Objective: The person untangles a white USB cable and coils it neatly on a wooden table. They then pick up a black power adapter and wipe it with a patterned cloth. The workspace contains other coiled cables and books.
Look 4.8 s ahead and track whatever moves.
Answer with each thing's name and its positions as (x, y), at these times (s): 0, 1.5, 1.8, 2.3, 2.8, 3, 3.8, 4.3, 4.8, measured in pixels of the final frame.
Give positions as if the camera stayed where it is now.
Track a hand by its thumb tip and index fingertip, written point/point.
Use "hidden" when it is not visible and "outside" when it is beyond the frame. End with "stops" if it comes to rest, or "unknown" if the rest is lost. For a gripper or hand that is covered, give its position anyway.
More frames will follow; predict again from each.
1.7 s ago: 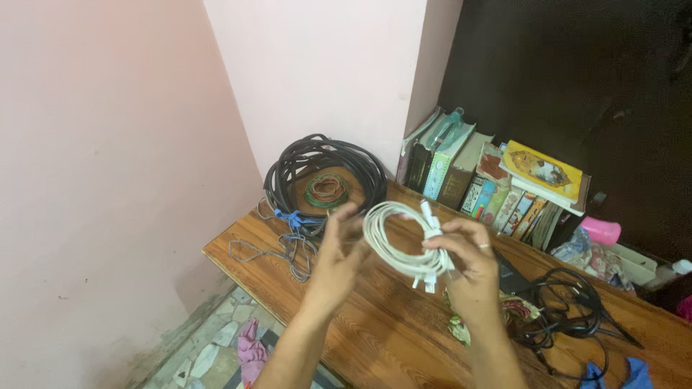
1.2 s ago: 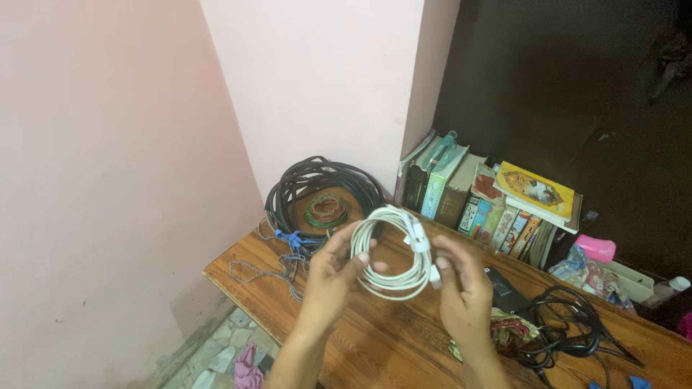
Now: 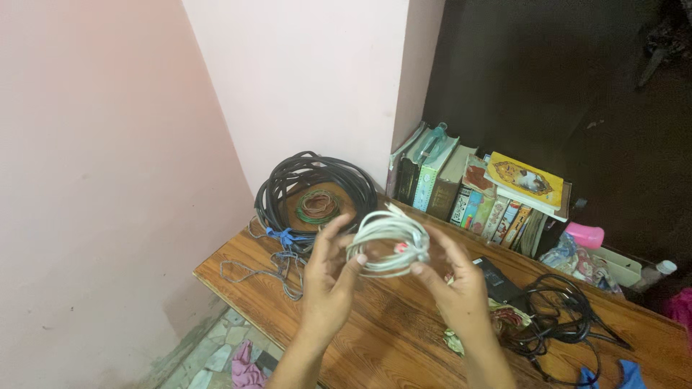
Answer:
coiled white USB cable: (387, 243) (400, 275) (411, 279) (415, 278) (424, 271) (413, 276) (406, 266) (399, 253) (377, 251)
left hand: (363, 257)/(348, 218) (369, 240)/(368, 232) (372, 244)/(372, 235) (376, 245)/(385, 255) (394, 255)/(394, 231) (392, 246)/(392, 232) (386, 258)/(385, 246) (374, 243)/(379, 227) (356, 232)/(359, 217)
right hand: (413, 267)/(422, 230) (413, 276)/(405, 267) (437, 268)/(425, 274) (457, 255)/(435, 269) (457, 244)/(443, 261) (444, 248)/(430, 264) (412, 256)/(414, 240) (416, 249)/(421, 241) (425, 248)/(397, 236)

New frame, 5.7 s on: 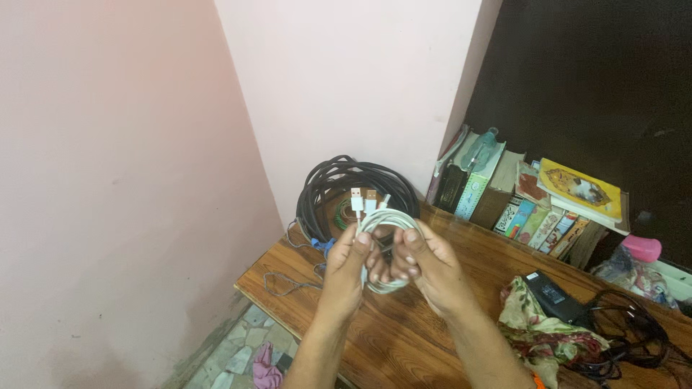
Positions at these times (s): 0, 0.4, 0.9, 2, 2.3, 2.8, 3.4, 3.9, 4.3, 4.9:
coiled white USB cable: (386, 244) (367, 226) (344, 214) (339, 223) (347, 200) (309, 216) (231, 257) (272, 267) (285, 260) (282, 255)
thin grey cord: (292, 281) (292, 281) (292, 281) (292, 281) (292, 281) (292, 281) (299, 278) (455, 265) (443, 272) (443, 272)
left hand: (364, 235)/(382, 235) (358, 245)/(367, 234) (339, 240)/(332, 218) (337, 205)/(340, 194) (326, 205)/(331, 186) (303, 228)/(287, 202) (220, 267)/(211, 253) (267, 268)/(260, 254) (283, 260)/(272, 245) (303, 271)/(283, 252)
right hand: (413, 232)/(396, 242) (414, 227)/(392, 219) (405, 220)/(399, 189) (383, 223)/(374, 222) (389, 211)/(382, 209) (355, 227)/(351, 210) (312, 289)/(304, 272) (467, 272)/(477, 264) (332, 272)/(325, 253) (310, 292)/(311, 260)

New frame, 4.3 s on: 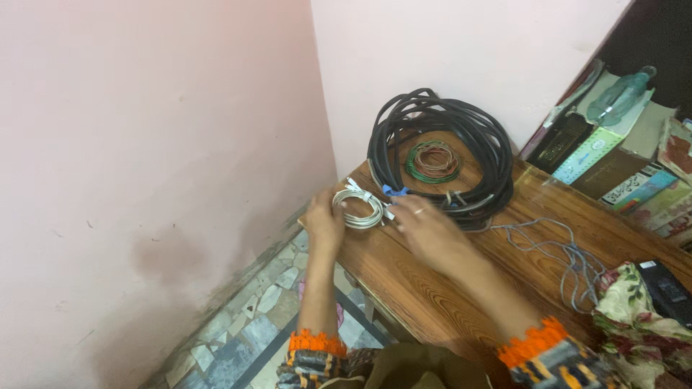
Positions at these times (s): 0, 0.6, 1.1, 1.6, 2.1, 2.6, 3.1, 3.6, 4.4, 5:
coiled white USB cable: (359, 207) (357, 203) (361, 193) (361, 196) (363, 196) (363, 196) (425, 239) stops
thin grey cord: (562, 257) (562, 257) (562, 257) (562, 257) (562, 257) (562, 257) (562, 257) (521, 290) outside outside
black power adapter with cord: (665, 292) (665, 292) (665, 292) (665, 292) (665, 292) (665, 292) (665, 292) (665, 292) (665, 292) outside
floral patterned cloth: (640, 330) (640, 330) (640, 330) (640, 330) (640, 330) (640, 330) (640, 330) (640, 330) outside outside
left hand: (343, 204)/(333, 186) (363, 218)/(343, 196) (360, 215)/(349, 198) (356, 215)/(341, 195) (362, 216)/(355, 203) (360, 215)/(352, 200) (416, 246)/(416, 231) (474, 302)/(486, 256) (562, 200)/(540, 172) (620, 339)/(653, 291)
right hand: (400, 225)/(393, 204) (369, 241)/(374, 208) (368, 220)/(374, 208) (365, 237)/(373, 204) (375, 243)/(381, 218) (379, 240)/(382, 215) (460, 248)/(464, 224) (501, 293)/(495, 282) outside outside

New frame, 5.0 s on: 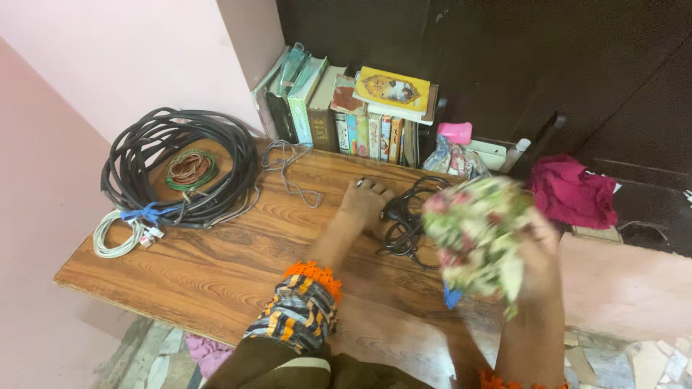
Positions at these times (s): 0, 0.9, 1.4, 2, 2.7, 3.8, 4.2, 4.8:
black power adapter with cord: (373, 197) (313, 224) (231, 193) (259, 173) (238, 176) hidden hidden hidden
floral patterned cloth: (479, 238) (375, 300) (375, 300) (375, 300) (375, 300) (314, 239) (304, 239) (300, 247)
left hand: (380, 238)/(390, 192) (334, 239)/(323, 180) (276, 202)/(236, 157) (304, 192)/(250, 137) (283, 185)/(226, 148) (309, 235)/(338, 210) (299, 224)/(335, 211) (303, 225)/(329, 215)
right hand: (500, 224)/(494, 206) (442, 193)/(453, 158) (497, 193)/(517, 181) (408, 220)/(431, 177) (392, 275)/(389, 230) (313, 279)/(316, 243) (300, 244)/(308, 206) (306, 247)/(303, 230)

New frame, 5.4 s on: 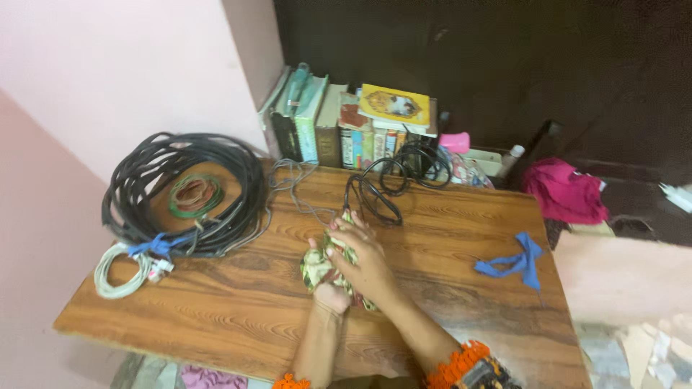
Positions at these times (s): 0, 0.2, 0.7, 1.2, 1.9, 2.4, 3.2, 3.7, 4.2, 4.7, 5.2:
black power adapter with cord: hidden hidden (313, 226) (316, 238) (321, 256) (318, 260) (334, 259) (341, 282) (350, 280) (341, 290) (332, 294)
floral patterned cloth: (333, 265) (326, 255) (312, 250) (309, 230) (317, 222) (316, 234) (389, 240) (359, 244) (381, 201) (402, 194) (366, 236)
left hand: (311, 245)/(344, 237) (316, 250)/(339, 244) (297, 223)/(325, 222) (301, 219)/(330, 212) (284, 219)/(336, 219) (293, 221)/(338, 224) (337, 238)/(338, 225) (348, 259)/(340, 252) (360, 262)/(356, 244) (355, 278)/(353, 256) (347, 274)/(340, 252)
right hand: (329, 256)/(330, 235) (319, 254)/(323, 231) (313, 258)/(318, 233) (301, 223)/(319, 196) (317, 228)/(332, 203) (315, 234)/(325, 208) (401, 208)/(379, 204) (343, 226)/(330, 223) (374, 183)/(363, 178) (392, 172)/(379, 159) (358, 223)/(344, 202)

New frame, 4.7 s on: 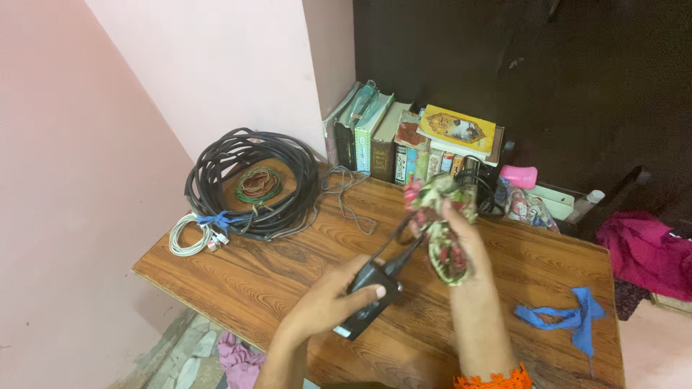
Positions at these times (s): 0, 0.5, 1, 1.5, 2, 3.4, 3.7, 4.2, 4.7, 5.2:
black power adapter with cord: (365, 300) (356, 301) (356, 293) (402, 313) (368, 304) (185, 337) (178, 336) (246, 331) (267, 368) hidden
floral patterned cloth: (443, 221) (399, 253) (460, 221) (423, 245) (399, 258) (583, 90) (562, 24) (381, 196) (271, 267) (306, 191)
left hand: (381, 293)/(383, 272) (374, 286)/(373, 265) (363, 300)/(369, 276) (399, 289)/(415, 275) (371, 236)/(380, 238) (164, 276)/(181, 269) (124, 284)/(152, 281) (195, 247)/(218, 249) (244, 268)/(250, 264) (255, 297)/(255, 307)
right hand: (439, 199)/(430, 184) (394, 240)/(387, 218) (459, 202)/(451, 185) (419, 223)/(413, 201) (393, 259)/(389, 227) (533, 130)/(535, 105) (529, 97)/(532, 55) (364, 186)/(395, 157) (291, 252)/(264, 256) (312, 173)/(298, 179)

